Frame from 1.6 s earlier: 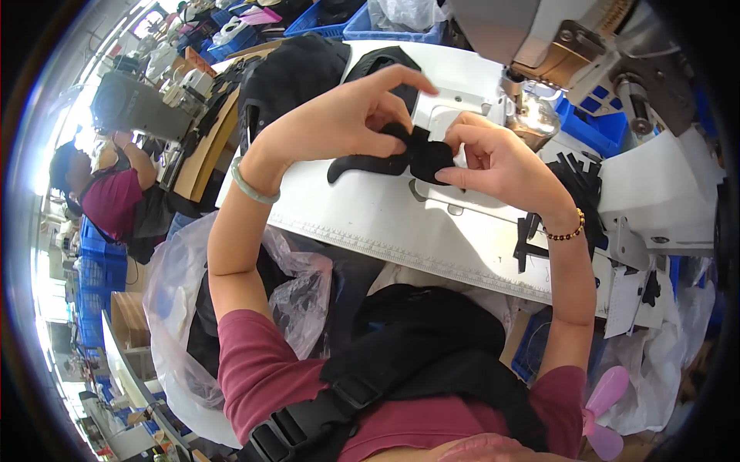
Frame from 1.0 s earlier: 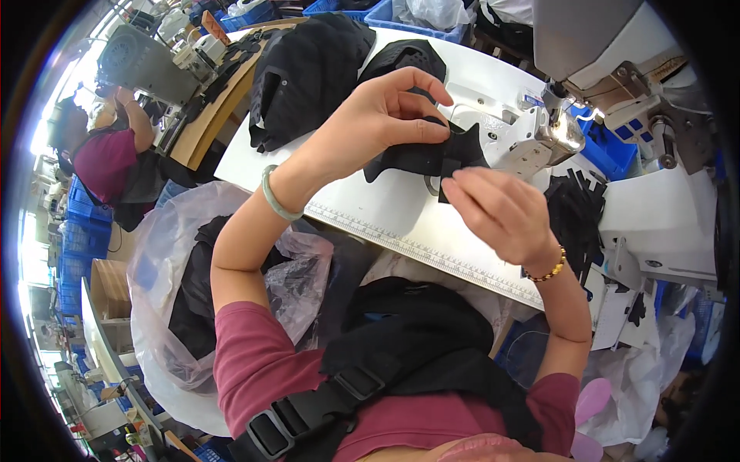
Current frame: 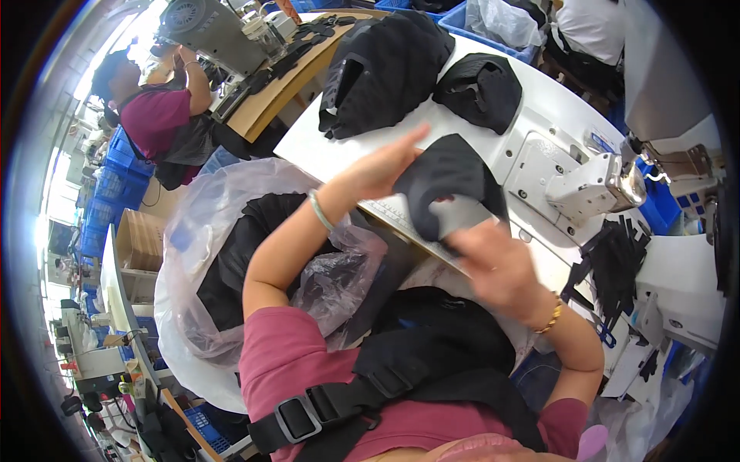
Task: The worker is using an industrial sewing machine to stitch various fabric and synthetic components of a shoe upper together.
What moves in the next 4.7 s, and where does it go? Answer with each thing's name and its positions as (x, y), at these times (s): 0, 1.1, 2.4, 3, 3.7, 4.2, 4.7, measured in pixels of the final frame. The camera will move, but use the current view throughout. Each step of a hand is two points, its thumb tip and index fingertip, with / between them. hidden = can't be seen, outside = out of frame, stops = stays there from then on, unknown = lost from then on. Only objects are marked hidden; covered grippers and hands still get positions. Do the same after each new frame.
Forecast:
black shoe upper: (451, 179) (379, 67) stops
black shoe upper: (480, 90) (493, 88) (551, 177) (603, 190) (600, 190) (597, 190) (589, 177)
left hand: (430, 129)/(440, 166) (501, 100)/(489, 86) (566, 197)/(548, 203) (602, 143)/(593, 156) (602, 146)/(591, 163) (575, 197)/(578, 177) (561, 187)/(566, 180)
right hand: (464, 252)/(456, 238) (322, 154)/(322, 140) (562, 223)/(555, 224) (614, 201)/(605, 205) (605, 206)/(600, 207) (613, 232)/(609, 231) (638, 222)/(635, 217)

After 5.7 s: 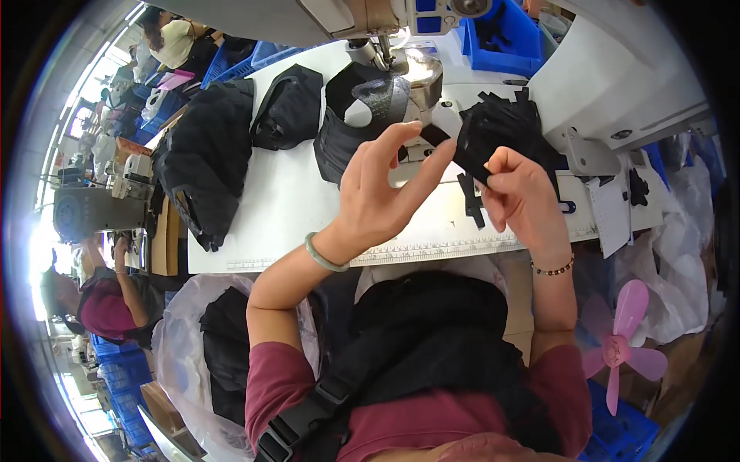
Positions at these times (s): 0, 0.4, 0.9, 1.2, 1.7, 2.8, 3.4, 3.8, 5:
black shoe upper: (358, 121) (358, 121) (358, 121) (358, 121) (358, 121) (358, 121) (367, 134) (372, 124) (377, 115)
short black webbing strip: (460, 154) (456, 189) (445, 189) (438, 180) (432, 178) (426, 164) (386, 89) (387, 87) (392, 88)
left hand: (431, 170)/(443, 137) (420, 181)/(434, 157) (422, 177)/(433, 159) (430, 184)/(437, 160) (426, 178)/(426, 165) (411, 165)/(410, 167) (364, 82)/(368, 99) (372, 84)/(374, 98) (376, 88)/(377, 92)
right hand: (495, 168)/(490, 170) (467, 174)/(454, 177) (450, 185)/(449, 177) (443, 179)/(449, 174) (439, 172)/(444, 161) (429, 181)/(426, 153) (405, 101)/(418, 110) (404, 121)/(421, 107) (402, 125)/(403, 91)

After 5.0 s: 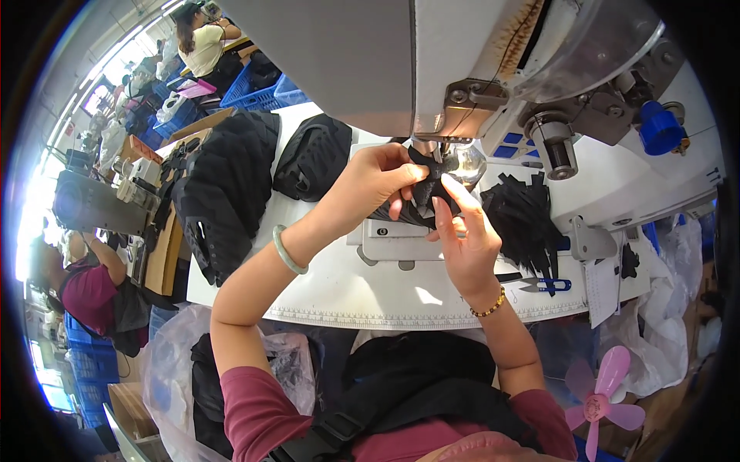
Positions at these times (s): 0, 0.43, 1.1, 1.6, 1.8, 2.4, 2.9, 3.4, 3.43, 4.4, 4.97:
black shoe upper: (416, 196) (409, 208) (408, 200) (377, 220) (332, 257) (324, 252) (337, 265) (304, 255) (298, 257) (223, 189) (223, 189)
left hand: (418, 168)/(417, 171) (415, 166)/(415, 169) (417, 147)/(417, 153) (383, 190)/(382, 187) (326, 249)/(336, 228) (326, 240)/(333, 195) (341, 255)/(340, 222) (277, 234)/(297, 228) (271, 238)/(287, 226) (225, 181)/(222, 174) (332, 142)/(318, 139)
right hand: (436, 209)/(444, 178) (430, 210)/(442, 183) (434, 198)/(458, 192) (389, 253)/(408, 241) (371, 246)/(363, 184) (359, 260)/(349, 250) (373, 275)/(372, 267) (324, 332)/(320, 321) (319, 335)/(312, 325) (262, 306)/(257, 298) (367, 274)/(358, 267)

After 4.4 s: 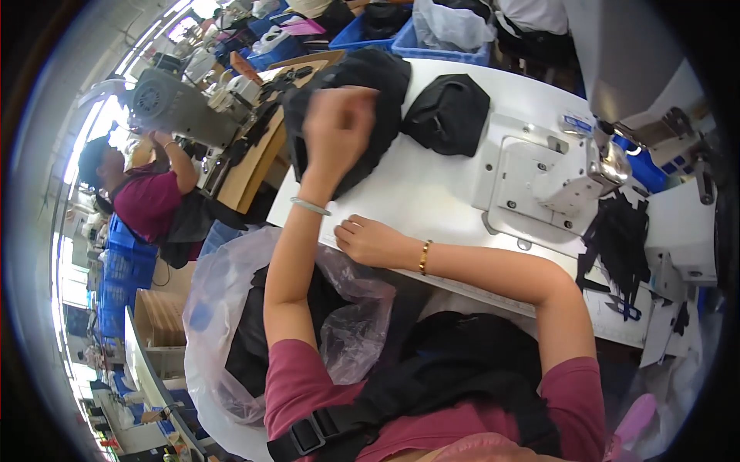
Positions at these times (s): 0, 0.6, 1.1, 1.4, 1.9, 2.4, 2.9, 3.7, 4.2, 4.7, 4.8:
black shoe upper: (447, 114) (447, 107) (435, 124) (418, 98) (478, 234) (523, 180) (566, 180) (588, 179) (585, 185) (576, 182) (576, 182)
small stack of black shoe uppers: (447, 118) (447, 118) (455, 197) (484, 173) (482, 98) (505, 111) (505, 111) (505, 111) (505, 111) (483, 106) (470, 104)
left hand: (363, 104)/(360, 96) (468, 104)/(454, 97) (472, 124)/(451, 131) (489, 150)/(470, 148) (460, 199)/(470, 201) (475, 140)/(499, 149) (564, 137)/(551, 151) (574, 133)/(574, 152) (569, 126)/(566, 143) (465, 134)/(479, 117) (445, 132)/(460, 117)
right hand: (353, 247)/(350, 238) (481, 244)/(475, 234) (465, 223)/(467, 178) (477, 176)/(476, 160) (487, 130)/(484, 114) (536, 224)/(520, 225) (578, 204)/(568, 217) (590, 196)/(584, 199) (589, 197)/(582, 203) (637, 210)/(639, 207) (624, 207)/(627, 203)

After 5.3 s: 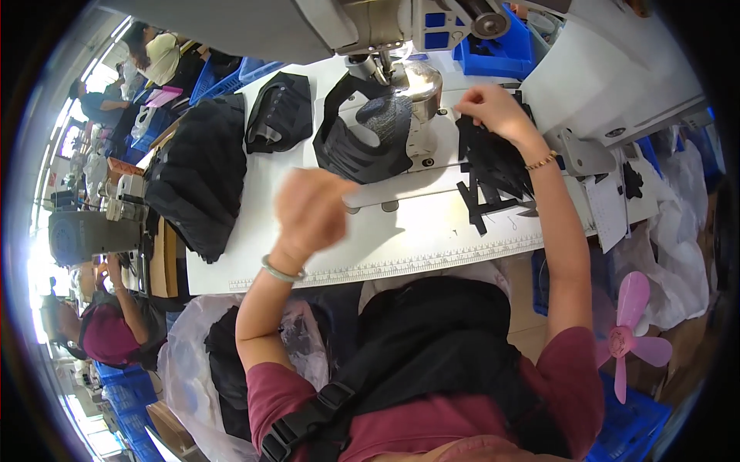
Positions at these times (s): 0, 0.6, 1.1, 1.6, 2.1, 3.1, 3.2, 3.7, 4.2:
short black webbing strip: hidden (468, 187) (453, 199) (442, 192) (440, 191) (387, 155) (387, 145) (388, 103) (386, 103)
left hand: (329, 189)/(345, 176) (436, 200)/(454, 170) (434, 188)/(447, 175) (435, 191)/(435, 178) (433, 187)/(432, 176) (375, 151)/(374, 151) (343, 117)/(346, 118) (373, 104)/(373, 116) (375, 102)/(374, 114)
right hand: (458, 110)/(467, 112) (473, 218)/(467, 200) (458, 198)/(455, 189) (452, 189)/(453, 180) (443, 185)/(453, 179) (420, 169)/(429, 148) (411, 135)/(431, 138) (406, 125)/(425, 130) (407, 135)/(403, 112)

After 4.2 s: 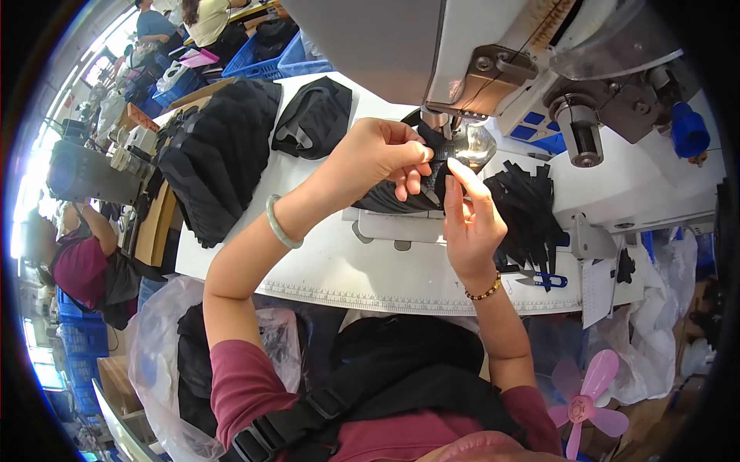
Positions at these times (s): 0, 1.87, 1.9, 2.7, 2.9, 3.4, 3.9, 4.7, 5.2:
black shoe upper: (410, 185) (406, 180) (407, 178) (400, 183) (373, 196) (317, 206) (335, 210) (283, 218) (222, 168)
short black webbing strip: (438, 154) hidden hidden hidden hidden (337, 182) (352, 228) hidden hidden
left hand: (429, 149)/(424, 160) (429, 131)/(438, 135) (428, 128)/(437, 133) (425, 126)/(424, 128) (374, 192)/(382, 178) (318, 201)/(326, 167) (328, 206)/(316, 185) (256, 215)/(263, 200) (176, 203)/(177, 198)
right hand: (446, 188)/(450, 166) (447, 181)/(455, 151) (447, 179)/(455, 150) (430, 194)/(452, 189) (390, 242)/(405, 213) (354, 205)/(345, 174) (377, 256)/(360, 246) (301, 308)/(289, 299) (220, 272)/(214, 260)

